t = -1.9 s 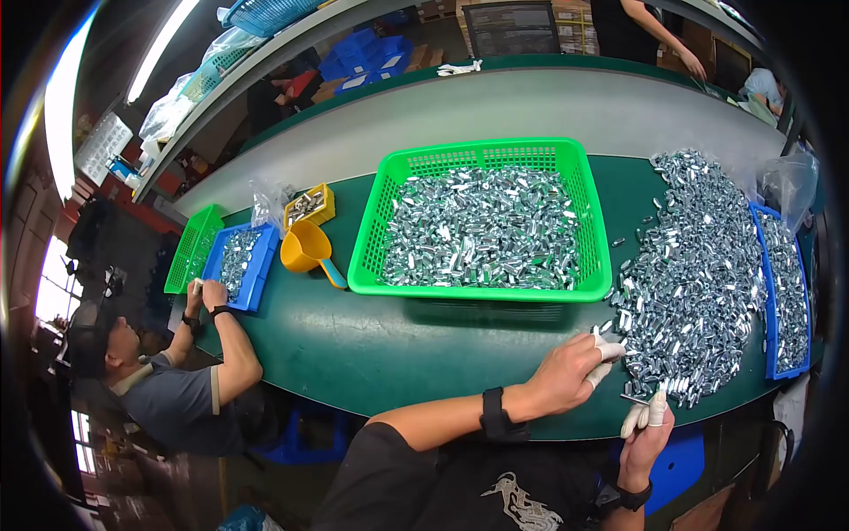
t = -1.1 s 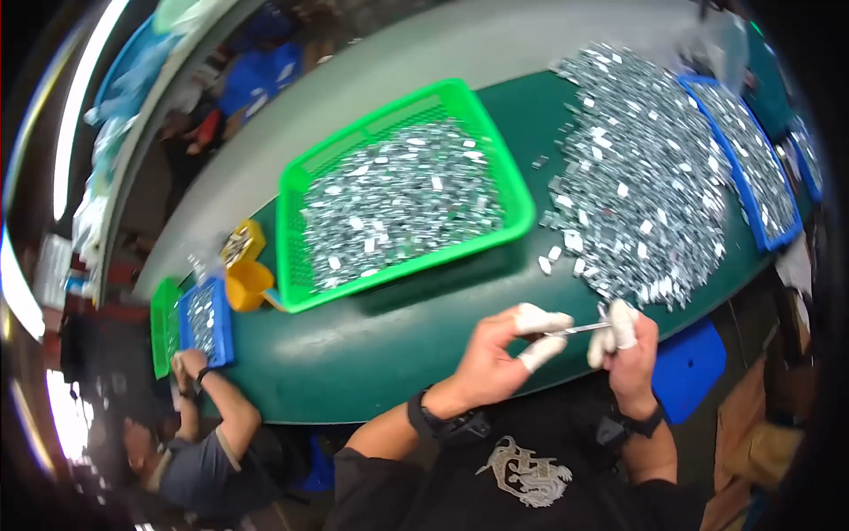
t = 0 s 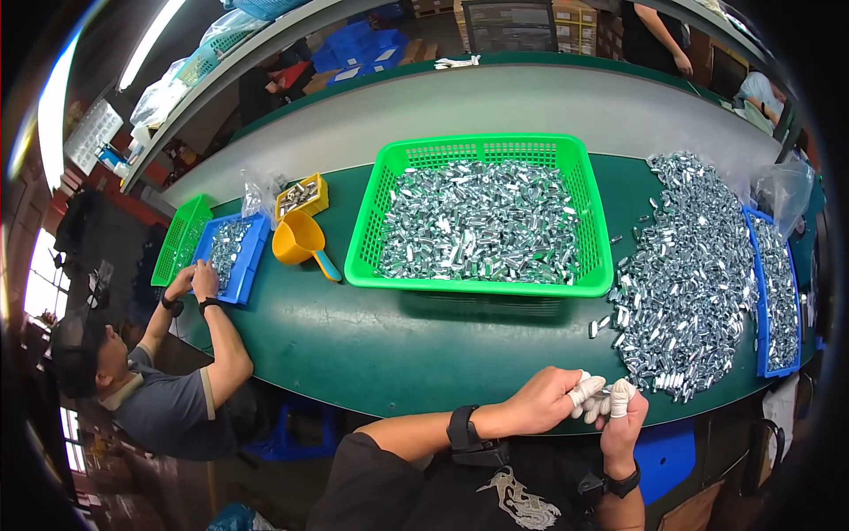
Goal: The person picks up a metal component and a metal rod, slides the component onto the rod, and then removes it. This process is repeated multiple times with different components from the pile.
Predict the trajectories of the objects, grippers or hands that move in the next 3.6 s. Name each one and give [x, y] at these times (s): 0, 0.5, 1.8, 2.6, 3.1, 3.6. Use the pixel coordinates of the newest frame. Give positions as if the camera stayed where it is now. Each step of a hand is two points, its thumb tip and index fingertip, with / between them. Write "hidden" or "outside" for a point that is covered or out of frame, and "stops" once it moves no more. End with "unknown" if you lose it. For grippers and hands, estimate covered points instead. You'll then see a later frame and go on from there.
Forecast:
thin metal rod: [606, 390] [620, 393] [616, 392] [602, 394] [593, 392] [604, 368]
small silver metal component: hidden hidden [596, 383] [582, 390] [575, 388] [589, 372]
left hand: [597, 392]/[592, 401] [600, 398]/[606, 387] [593, 383]/[601, 372] [590, 397]/[592, 387] [594, 387]/[589, 390] [598, 381]/[588, 374]
right hand: [621, 381]/[604, 408] [646, 377]/[631, 413] [643, 380]/[627, 413] [630, 384]/[611, 417] [619, 383]/[603, 414] [628, 356]/[613, 372]

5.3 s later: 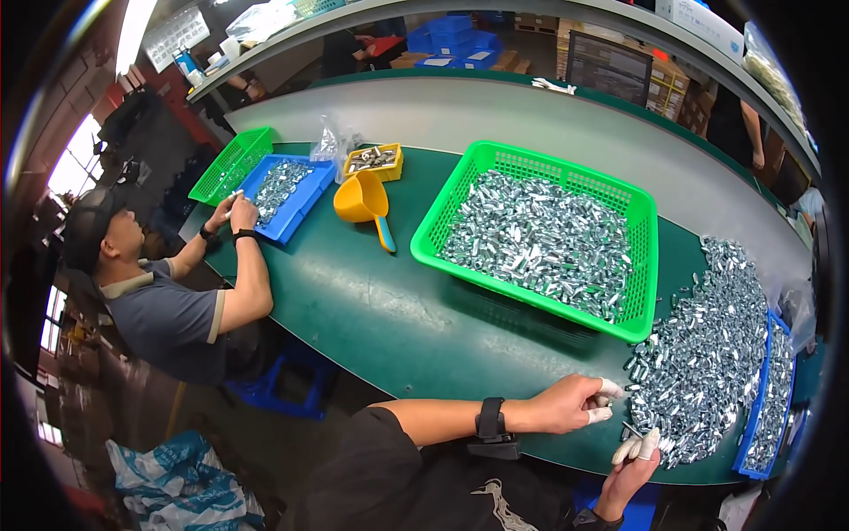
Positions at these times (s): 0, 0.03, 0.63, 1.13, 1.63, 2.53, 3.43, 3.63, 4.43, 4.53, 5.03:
thin metal rod: [633, 430] [632, 431] [627, 435] [619, 439] [611, 430] [654, 436] [645, 442] [643, 437] [628, 420] [626, 423] [613, 418]
small silver metal component: [613, 401] [610, 402] [610, 409] [606, 429] [605, 427] hidden hidden hidden hidden hidden hidden
small silver metal component: hidden hidden hidden hidden hidden hidden hidden [629, 375] [600, 398] stops
left hand: [609, 411]/[612, 401] [609, 411]/[612, 400] [602, 415]/[613, 401] [607, 439]/[612, 428] [604, 431]/[600, 428] [609, 399]/[627, 375] [616, 386]/[624, 372] [616, 385]/[620, 373] [588, 404]/[607, 394] [587, 409]/[607, 399] [598, 413]/[600, 392]
right hand: [658, 431]/[635, 457] [657, 431]/[634, 457] [651, 439]/[626, 461] [638, 435]/[615, 458] [632, 428]/[607, 449] [677, 439]/[651, 462] [669, 444]/[644, 465] [667, 440]/[642, 461] [657, 423]/[630, 449] [655, 426]/[628, 451] [640, 424]/[617, 445]

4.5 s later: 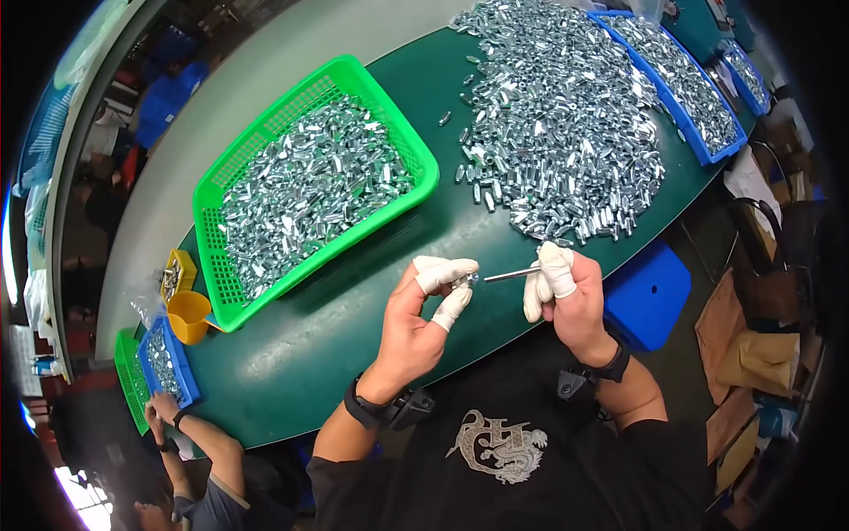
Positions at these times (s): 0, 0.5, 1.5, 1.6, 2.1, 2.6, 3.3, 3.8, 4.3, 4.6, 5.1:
thin metal rod: [513, 273] [496, 281] [509, 288] [505, 302] [511, 297] [543, 247] [576, 256] [573, 254] [565, 256] [548, 250] [542, 263]
small silver metal component: [466, 280] [449, 286] [485, 297] [483, 304] [494, 302] [435, 258] hidden hidden hidden hidden hidden
small silver metal component: hidden hidden hidden hidden hidden hidden hidden [500, 203] [486, 219] [481, 261] [476, 280]
left hand: [465, 295]/[471, 269] [472, 296]/[450, 277] [492, 297]/[477, 301] [496, 299]/[481, 304] [500, 302]/[498, 307] [429, 269]/[423, 259] [502, 236]/[484, 215] [506, 214]/[489, 201] [487, 232]/[480, 217] [487, 269]/[478, 252] [480, 287]/[472, 276]
right hand: [551, 245]/[551, 293] [534, 257]/[533, 297] [521, 270]/[526, 310] [516, 274]/[521, 313] [523, 279]/[525, 314] [568, 231]/[571, 279] [607, 235]/[602, 278] [599, 231]/[597, 274] [588, 228]/[591, 274] [573, 227]/[576, 269] [568, 238]/[571, 279]

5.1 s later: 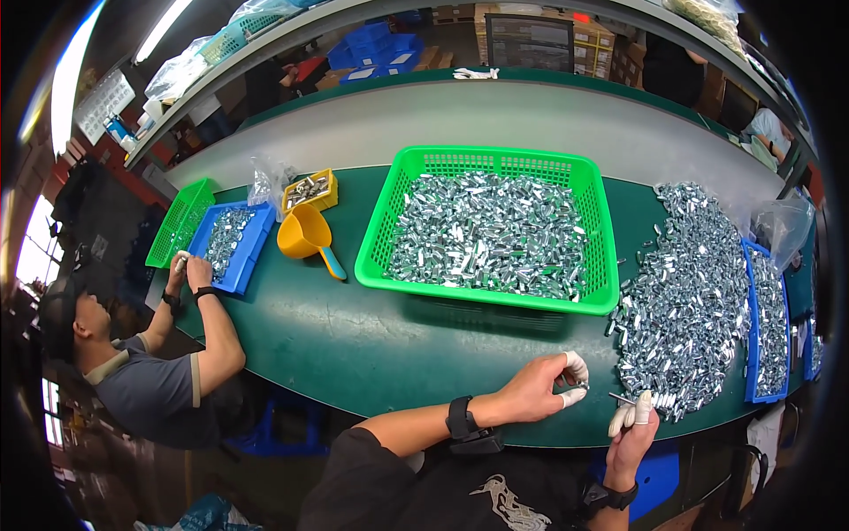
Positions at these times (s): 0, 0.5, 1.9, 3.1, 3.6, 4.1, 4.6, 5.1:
thin metal rod: [624, 400] [613, 390] [583, 403] [645, 417] [616, 401] [616, 402] [605, 408] [604, 401]
small silver metal component: [581, 384] [569, 373] [566, 398] hidden hidden hidden hidden hidden
small silver metal component: hidden hidden hidden [608, 306] [596, 392] [600, 398] [593, 404] [592, 398]
left hand: [581, 390]/[580, 379] [570, 383]/[570, 366] [565, 410]/[565, 402] [599, 331]/[603, 318] [601, 399]/[608, 387] [591, 402]/[603, 388] [602, 412]/[607, 399] [600, 408]/[599, 400]
right hand: [651, 392]/[633, 421] [644, 387]/[623, 418] [601, 399]/[581, 416] [669, 416]/[648, 441] [645, 395]/[627, 424] [640, 395]/[617, 425] [626, 398]/[608, 428] [623, 398]/[605, 423]

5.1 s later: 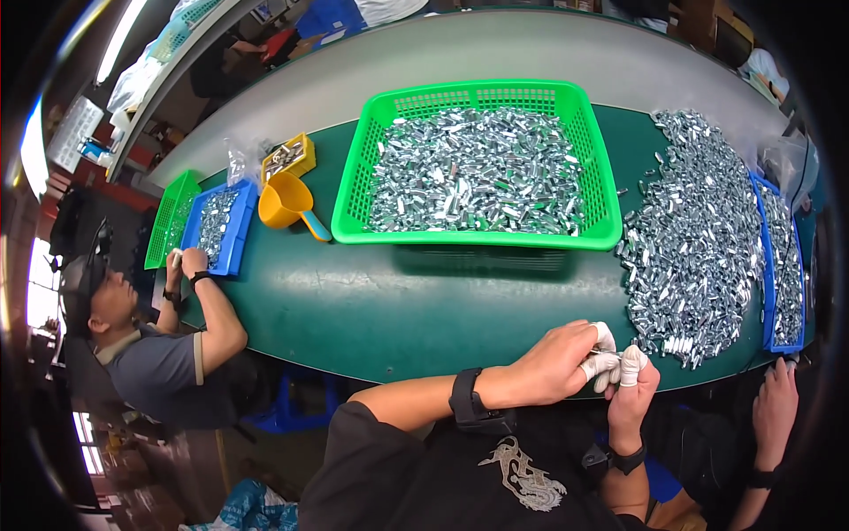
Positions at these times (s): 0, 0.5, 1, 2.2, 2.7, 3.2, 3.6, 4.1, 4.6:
thin metal rod: [612, 354] [632, 352] [558, 313] [537, 296] [537, 297] [572, 345] [616, 371] [652, 373] [633, 340]
left hand: [608, 362]/[606, 353] [559, 256]/[550, 234] [554, 324]/[543, 321] [529, 308]/[519, 311] [531, 306]/[521, 310] [561, 356]/[553, 351] [607, 376]/[610, 362] [592, 258]/[595, 244] [604, 330]/[610, 315]
right hand: [632, 351]/[615, 378] [662, 344]/[641, 374] [659, 379]/[650, 383] [673, 317]/[673, 318] [677, 311]/[679, 311] [643, 328]/[638, 343] [634, 371]/[621, 386] [675, 375]/[654, 389] [660, 349]/[638, 367]

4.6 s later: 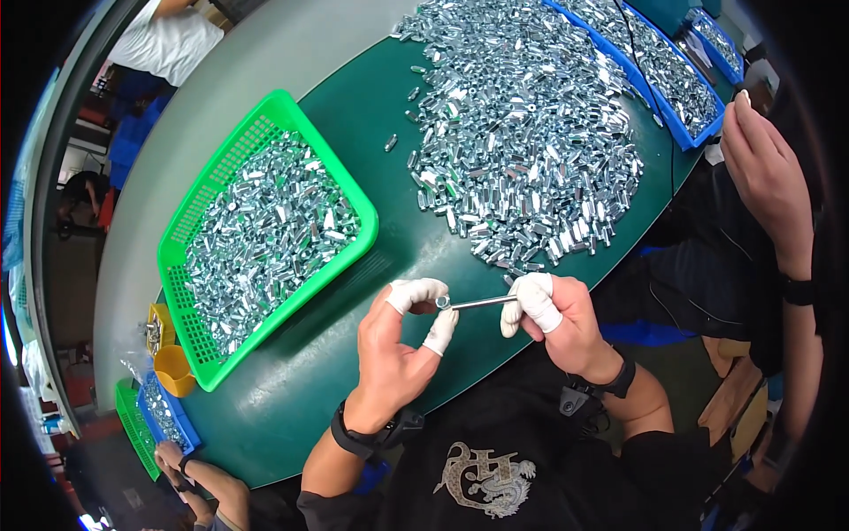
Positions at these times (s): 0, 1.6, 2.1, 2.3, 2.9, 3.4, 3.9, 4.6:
thin metal rod: [483, 303] [492, 296] [538, 301] [532, 303] [516, 309] [495, 306] [482, 302] [440, 305]
small silver metal component: [443, 301] [348, 287] hidden hidden hidden hidden hidden hidden
small silver metal component: hidden hidden hidden hidden [447, 230] [423, 278] [427, 307] [408, 330]
left hand: [448, 310]/[438, 295] [365, 307]/[350, 291] [456, 266]/[438, 237] [463, 254]/[446, 228] [452, 242]/[441, 231] [422, 281]/[416, 272] [422, 313]/[424, 295] [406, 339]/[404, 320]
right hand: [523, 289]/[514, 321] [510, 277]/[513, 323] [568, 270]/[564, 316] unknown

